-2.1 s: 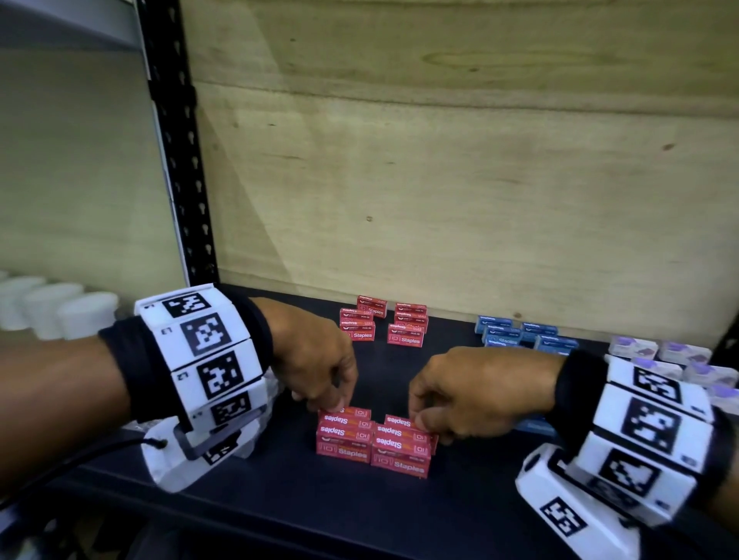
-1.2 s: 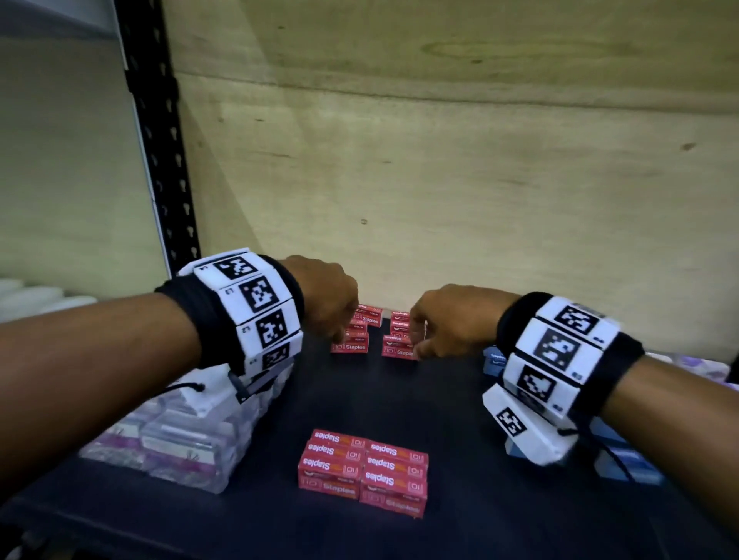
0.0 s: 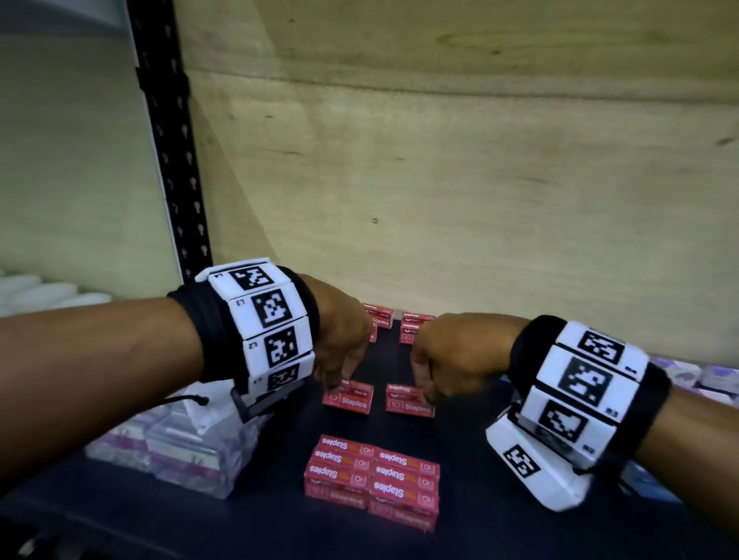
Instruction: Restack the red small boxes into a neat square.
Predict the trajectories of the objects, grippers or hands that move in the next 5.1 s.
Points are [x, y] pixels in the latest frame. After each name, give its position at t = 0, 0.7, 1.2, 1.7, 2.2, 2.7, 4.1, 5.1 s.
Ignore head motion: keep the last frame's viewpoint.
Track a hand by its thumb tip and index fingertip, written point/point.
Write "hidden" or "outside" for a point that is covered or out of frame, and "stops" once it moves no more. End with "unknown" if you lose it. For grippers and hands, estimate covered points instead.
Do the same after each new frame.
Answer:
red staples box: [348, 397] [330, 437] [345, 437] stops
red staples box: [410, 401] [424, 459] [410, 453] stops
red staples box: [372, 333] [372, 333] [372, 333] [372, 333] [372, 333] [360, 328] [340, 427] [354, 424]
red staples box: [409, 334] [409, 334] [409, 334] [409, 334] [409, 334] [417, 334] [427, 447] [411, 437]
left hand: [339, 383]/[346, 373] [311, 428]/[323, 426] [335, 413]/[340, 431] [365, 400]/[343, 397] [353, 318]/[352, 307] [349, 319]/[356, 316] [320, 415]/[333, 415] [378, 370]/[358, 367]
right hand: [424, 392]/[424, 395] [444, 460]/[442, 470] [418, 441]/[420, 460] [414, 418]/[428, 425] [435, 327]/[437, 318] [431, 333]/[434, 322] [449, 439]/[443, 445] [414, 380]/[429, 382]

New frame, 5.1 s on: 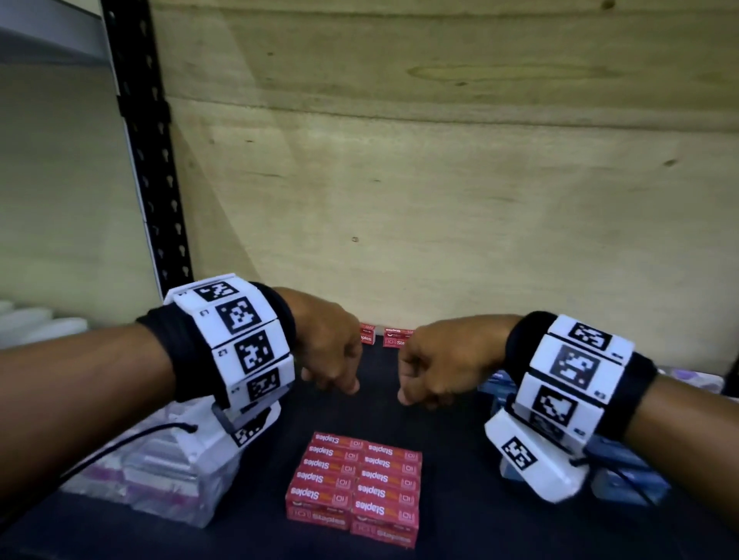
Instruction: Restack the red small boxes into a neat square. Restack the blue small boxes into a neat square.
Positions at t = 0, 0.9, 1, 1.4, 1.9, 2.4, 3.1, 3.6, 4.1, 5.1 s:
red staples box: [366, 334] [360, 333] [360, 334] [357, 343] [337, 408] [325, 430] [339, 432] stops
red staples box: [397, 337] [400, 340] [400, 339] [403, 352] [403, 412] [408, 445] [392, 440] stops
blue staples box: [533, 467] [533, 467] [533, 467] [533, 467] [533, 467] [533, 467] [533, 467] [533, 467] [540, 467] outside
blue staples box: [623, 483] [623, 483] [623, 483] [623, 483] [623, 483] [623, 483] [623, 483] [623, 483] [629, 487] outside
left hand: [360, 386]/[341, 384] [340, 316]/[349, 317] [339, 314]/[347, 319] [342, 326]/[348, 327] [323, 395]/[329, 392] [310, 424]/[315, 418] [339, 424]/[332, 427] [426, 401]/[402, 393] [535, 474]/[518, 445] outside
right hand: [395, 395]/[410, 397] [417, 329]/[417, 327] [414, 332]/[416, 328] [413, 346]/[417, 342] [416, 408]/[418, 407] [426, 440]/[422, 449] [392, 435]/[395, 444] [509, 400]/[514, 404] [645, 496]/[626, 468] outside

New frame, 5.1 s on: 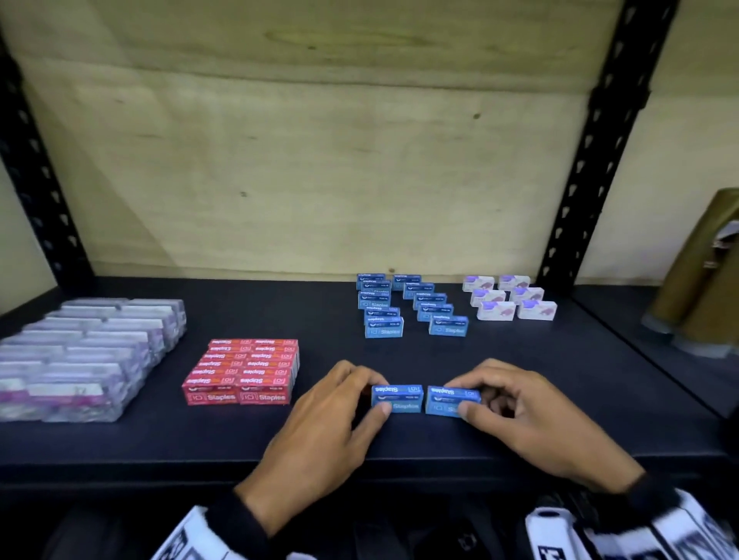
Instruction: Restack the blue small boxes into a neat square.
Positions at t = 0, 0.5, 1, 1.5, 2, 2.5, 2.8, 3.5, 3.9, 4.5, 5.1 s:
blue staples box: [383, 327] [383, 327] [383, 327] [383, 327] [384, 327] [375, 361] [369, 378] [371, 387] [391, 384] [406, 383] [407, 384]
blue staples box: [448, 326] [448, 326] [448, 326] [448, 326] [447, 327] [456, 360] [462, 378] [468, 387] [452, 385] stops
left hand: [394, 403]/[395, 391] [387, 404]/[397, 387] [398, 368]/[390, 337] [375, 318]/[366, 304] [383, 321]/[375, 314] [372, 353]/[365, 350] [365, 372]/[360, 366] [365, 414]/[380, 379] [399, 418]/[396, 382] [416, 410]/[412, 383] [417, 411]/[410, 384]
right hand: [458, 410]/[446, 399] [459, 410]/[447, 391] [485, 367]/[464, 350] [460, 319]/[457, 305] [455, 323]/[454, 317] [464, 354]/[468, 353] [471, 375]/[477, 372] [471, 413]/[453, 378] [445, 409]/[436, 383] [437, 412]/[429, 384] [438, 413]/[432, 388]

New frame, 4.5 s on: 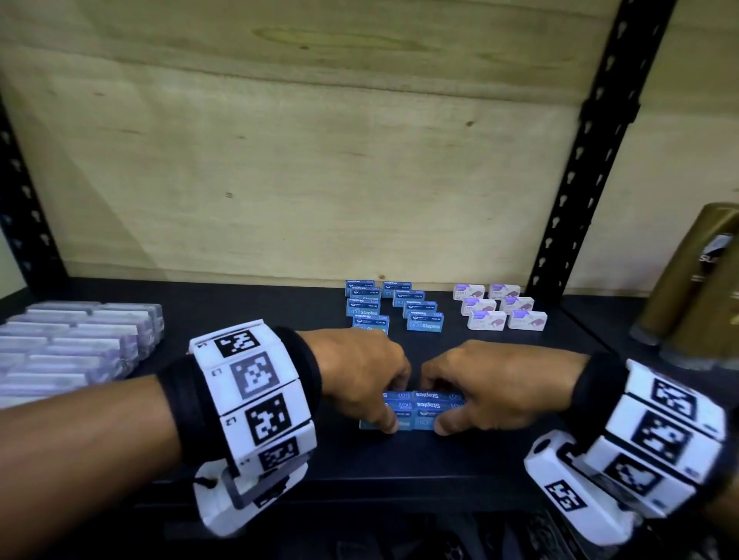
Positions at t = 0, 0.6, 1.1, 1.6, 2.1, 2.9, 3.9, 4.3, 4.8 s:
blue staples box: [371, 323] [371, 323] [371, 323] [371, 323] [372, 322] [361, 389] [384, 387] stops
blue staples box: [425, 321] [425, 321] [425, 321] [425, 321] [425, 321] [448, 386] [436, 389] stops
left hand: [404, 426]/[401, 396] [406, 427]/[398, 398] [365, 404]/[389, 356] [366, 318]/[361, 299] [369, 321]/[364, 311] [357, 389]/[351, 377] [392, 377]/[395, 383] [378, 325]/[375, 326] [357, 301]/[356, 290]
right hand: [426, 428]/[418, 398] [427, 429]/[421, 402] [423, 387]/[427, 368] [444, 314]/[441, 302] [437, 322]/[438, 314] [464, 389]/[466, 380] [429, 383]/[431, 388] [432, 331]/[434, 334] [431, 308]/[429, 298]

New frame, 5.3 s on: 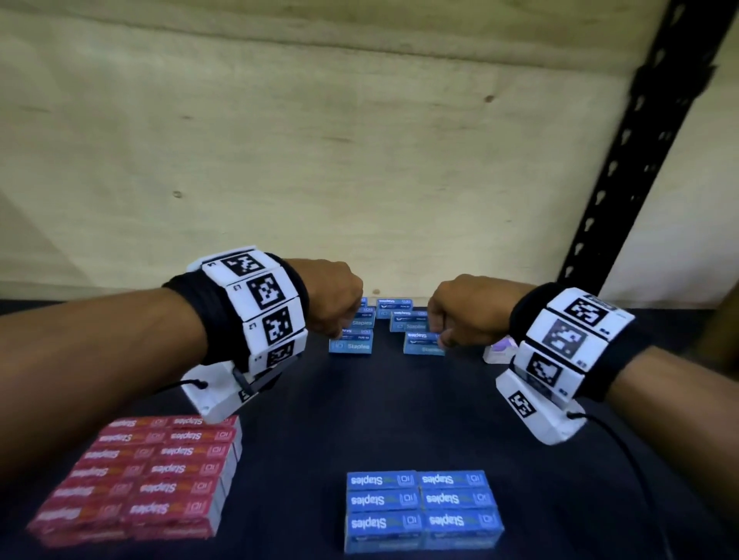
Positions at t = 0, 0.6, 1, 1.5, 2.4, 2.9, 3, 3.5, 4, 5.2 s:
blue staples box: [351, 342] [360, 447] [357, 483] [365, 483] [377, 472] stops
blue staples box: [424, 343] [457, 434] [462, 468] [453, 472] [449, 470] stops
blue staples box: [364, 318] [364, 318] [364, 318] [364, 318] [364, 318] [364, 318] [364, 318] [364, 318] [364, 318] [352, 426]
blue staples box: [409, 321] [409, 321] [409, 321] [409, 321] [409, 321] [409, 321] [409, 321] [409, 321] [409, 321] [447, 426]
left hand: [344, 329]/[341, 324] [353, 426]/[350, 419] [349, 469]/[350, 453] [373, 450]/[378, 457] [387, 447]/[395, 455] [393, 448]/[399, 459] [390, 448]/[397, 461] [366, 342]/[361, 337] [356, 314]/[351, 300] [347, 423]/[344, 405]
right hand: [438, 342]/[440, 332] [473, 431]/[471, 421] [483, 468]/[476, 462] [452, 455]/[468, 468] [442, 456]/[451, 467] [448, 455]/[454, 467] [446, 457]/[451, 467] [435, 350]/[437, 345] [423, 322]/[420, 304] [465, 431]/[465, 416]

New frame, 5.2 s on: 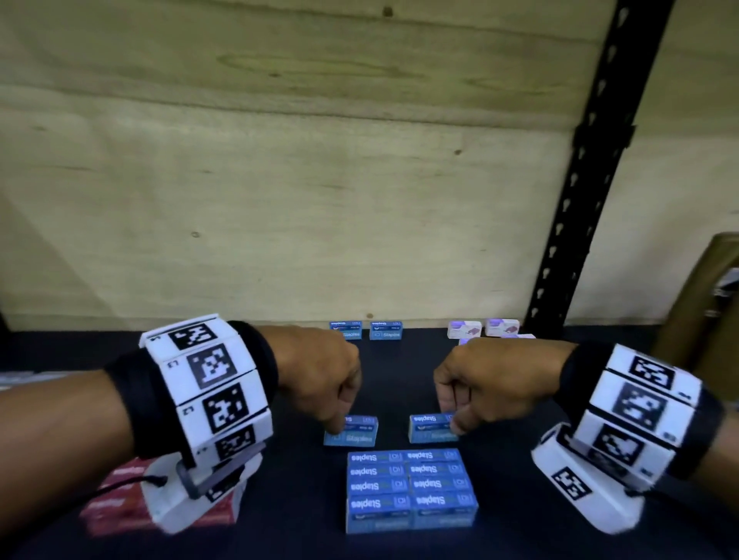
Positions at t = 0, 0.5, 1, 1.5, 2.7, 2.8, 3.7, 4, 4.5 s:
blue staples box: [351, 431] [349, 453] [354, 454] [369, 448] stops
blue staples box: [433, 428] [447, 448] [444, 449] [429, 445] stops
blue staples box: [345, 329] [345, 329] [345, 329] [345, 329] [345, 329] [345, 329] [351, 351] [355, 395] [355, 439]
blue staples box: [386, 330] [386, 330] [386, 330] [386, 330] [386, 330] [386, 330] [392, 351] [405, 393] [432, 434]
left hand: [346, 426]/[343, 412] [335, 447]/[347, 444] [367, 435]/[366, 444] [383, 438]/[378, 445] [342, 328]/[336, 318] [341, 327]/[337, 311] [347, 349]/[346, 341] [348, 390]/[351, 383] [343, 435]/[350, 432]
right hand: [448, 430]/[448, 418] [463, 446]/[458, 443] [442, 435]/[451, 445] [424, 435]/[433, 441] [408, 334]/[409, 328] [404, 329]/[403, 317] [403, 346]/[407, 343] [423, 389]/[421, 386] [451, 435]/[448, 433]

